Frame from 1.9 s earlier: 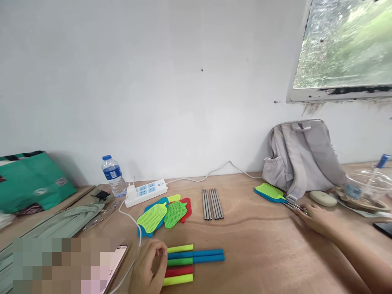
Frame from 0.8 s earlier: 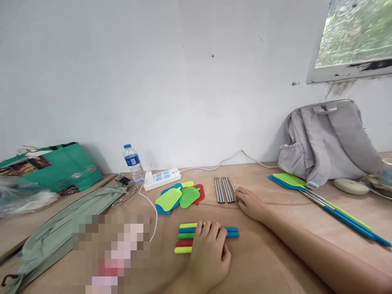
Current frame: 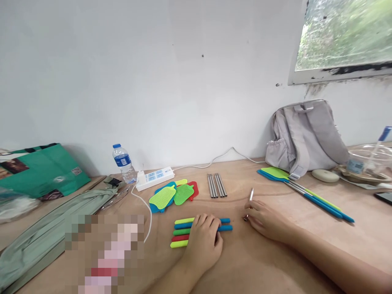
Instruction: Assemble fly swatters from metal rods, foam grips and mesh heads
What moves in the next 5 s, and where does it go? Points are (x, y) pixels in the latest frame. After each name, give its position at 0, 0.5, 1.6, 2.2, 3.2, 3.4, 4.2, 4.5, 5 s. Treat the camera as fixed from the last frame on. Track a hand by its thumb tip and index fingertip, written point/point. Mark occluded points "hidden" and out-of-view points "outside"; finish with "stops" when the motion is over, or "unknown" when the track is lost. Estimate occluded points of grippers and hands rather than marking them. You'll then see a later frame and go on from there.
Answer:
metal rod: (249, 204) (259, 222) (247, 227) (265, 237) hidden hidden hidden hidden (266, 200)
blue foam grip: (224, 229) (228, 230) (230, 229) (245, 244) (240, 227) (240, 229) (240, 228) (261, 226) (319, 218)
blue mesh swatter head: (164, 190) (164, 190) (164, 190) (164, 190) (166, 189) (165, 190) (171, 193) (171, 196) (217, 259)
left hand: (216, 234)/(222, 231) (218, 233)/(224, 231) (223, 231)/(225, 232) (240, 252)/(240, 250) (166, 207)/(164, 199) (167, 208)/(161, 203) (166, 198)/(164, 198) (168, 198)/(167, 195) (209, 216)/(209, 214)
right hand: (250, 218)/(244, 220) (243, 231)/(234, 227) (249, 227)/(247, 228) (255, 246)/(250, 241) (256, 228)/(257, 231) (256, 230)/(257, 232) (256, 229)/(258, 230) (256, 222)/(264, 224) (279, 201)/(274, 207)

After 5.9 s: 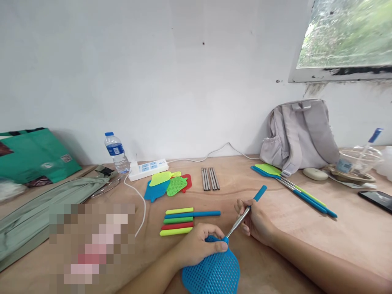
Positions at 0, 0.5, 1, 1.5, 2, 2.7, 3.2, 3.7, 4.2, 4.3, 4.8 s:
metal rod: (238, 222) (237, 223) (236, 230) (234, 226) (231, 219) (283, 183) stops
blue foam grip: (259, 194) (253, 196) (258, 199) (255, 203) (256, 218) (289, 208) (305, 202) stops
blue mesh swatter head: (212, 270) (212, 274) (209, 275) (201, 270) (190, 220) (262, 168) stops
metal rod: (216, 179) (216, 179) (216, 179) (216, 179) (216, 179) (216, 179) (216, 179) (216, 179) (216, 179) (214, 178) (229, 181)
blue foam grip: (207, 213) (207, 213) (207, 213) (207, 213) (207, 213) (207, 213) (207, 213) (207, 213) (207, 213) (208, 209) (212, 207)
left hand: (229, 249)/(228, 245) (230, 252)/(228, 248) (230, 257)/(228, 252) (222, 250)/(220, 246) (196, 212)/(214, 217) (200, 210)/(220, 226) (214, 241)/(210, 242) (202, 226)/(202, 235) (196, 221)/(203, 210) (198, 221)/(206, 211) (204, 218)/(208, 216)
right hand: (242, 201)/(244, 213) (236, 205)/(239, 217) (236, 209)/(238, 223) (252, 197)/(255, 197) (247, 223)/(241, 221) (288, 189)/(289, 189) (242, 214)/(247, 218) (246, 207)/(249, 208) (222, 192)/(218, 187) (221, 192)/(217, 188) (230, 185)/(232, 185)

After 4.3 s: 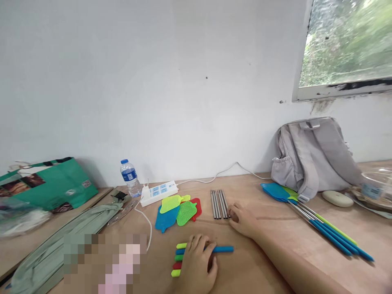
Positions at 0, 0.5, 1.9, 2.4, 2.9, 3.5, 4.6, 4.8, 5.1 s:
metal rod: (225, 203) (241, 208) (254, 233) (253, 238) (255, 237) (258, 223) (256, 224) (251, 212) (239, 205)
blue foam grip: (222, 249) (225, 245) hidden (223, 254) (225, 246) (232, 232) (240, 231) (247, 243) (250, 234)
blue mesh swatter head: (166, 219) (166, 219) (166, 219) (166, 219) (166, 219) (168, 216) (182, 222) (197, 257) (202, 266)
right hand: (234, 220)/(229, 216) (243, 212)/(245, 212) (249, 218)/(239, 241) (238, 234)/(236, 257) (233, 237)/(232, 258) (237, 226)/(242, 239) (240, 227)/(245, 236) (240, 224)/(241, 229) (242, 217)/(236, 217)

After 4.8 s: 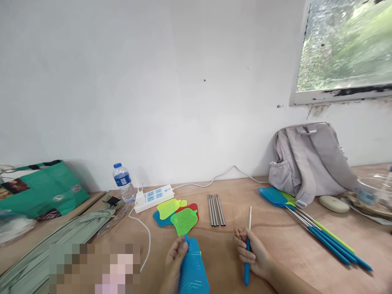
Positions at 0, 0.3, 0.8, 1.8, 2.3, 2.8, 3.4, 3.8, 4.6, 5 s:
metal rod: (250, 220) (238, 213) (220, 251) (228, 279) (230, 286) (248, 259) (306, 217) (297, 216) (307, 217) (312, 220)
blue foam grip: (247, 261) (252, 252) (261, 237) (254, 233) (256, 241) (268, 257) (296, 239) (309, 232) (336, 242) (350, 248)
blue mesh swatter head: (194, 271) (198, 282) (206, 286) (205, 293) (207, 277) (208, 263) (277, 199) (270, 198) (278, 199) (279, 199)
left hand: (185, 241)/(185, 237) (198, 258)/(198, 253) (204, 271)/(202, 260) outside unknown
right hand: (238, 233)/(240, 238) (241, 226)/(234, 225) (232, 254)/(226, 253) (232, 281)/(232, 277) (231, 290)/(232, 288) (266, 261)/(255, 255) (316, 223)/(312, 222) (301, 228)/(302, 223) (313, 221)/(314, 223) (265, 247)/(258, 243)

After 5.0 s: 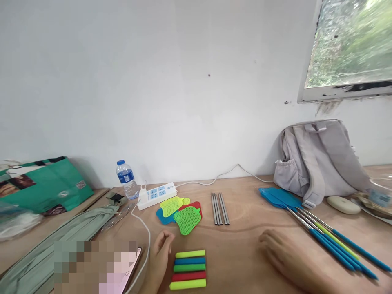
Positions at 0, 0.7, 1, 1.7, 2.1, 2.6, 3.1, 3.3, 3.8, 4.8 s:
metal rod: (225, 208) (225, 208) (229, 211) (248, 232) (271, 289) outside outside outside outside outside
yellow foam grip: (190, 254) (191, 253) (191, 254) (192, 242) (208, 259) (225, 278) outside outside outside outside
left hand: (172, 235)/(170, 244) (187, 250)/(192, 252) (190, 251)/(194, 253) (186, 238)/(189, 242) (200, 255)/(205, 262) (219, 280)/(221, 282) outside outside outside (165, 230)/(168, 216)
right hand: (270, 247)/(263, 243) (235, 221)/(227, 222) (236, 225)/(231, 229) (244, 237)/(237, 236) (256, 281)/(242, 272) (250, 284)/(236, 272) outside/(239, 282) outside (264, 291)/(254, 277) (259, 291)/(253, 282)

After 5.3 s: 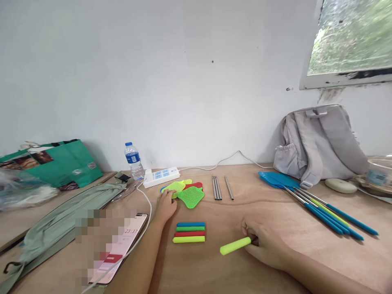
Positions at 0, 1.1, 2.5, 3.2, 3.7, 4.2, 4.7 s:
metal rod: (254, 239) (264, 209) (266, 214) (267, 220) (264, 212) (261, 214) (259, 216)
yellow foam grip: (236, 245) (298, 212) (293, 205) (292, 207) (289, 201) (280, 205) (273, 208)
yellow mesh swatter head: (175, 189) (201, 192) (234, 228) (233, 233) (232, 228) (230, 230) (231, 232)
left hand: (172, 200)/(176, 192) (198, 190)/(197, 186) (241, 229)/(229, 220) (247, 238)/(240, 230) (242, 231)/(239, 223) (243, 233)/(240, 230) (244, 233)/(240, 235)
right hand: (253, 246)/(248, 239) (268, 203)/(264, 210) (266, 208)/(267, 213) (264, 213)/(271, 226) (262, 204)/(268, 216) unknown

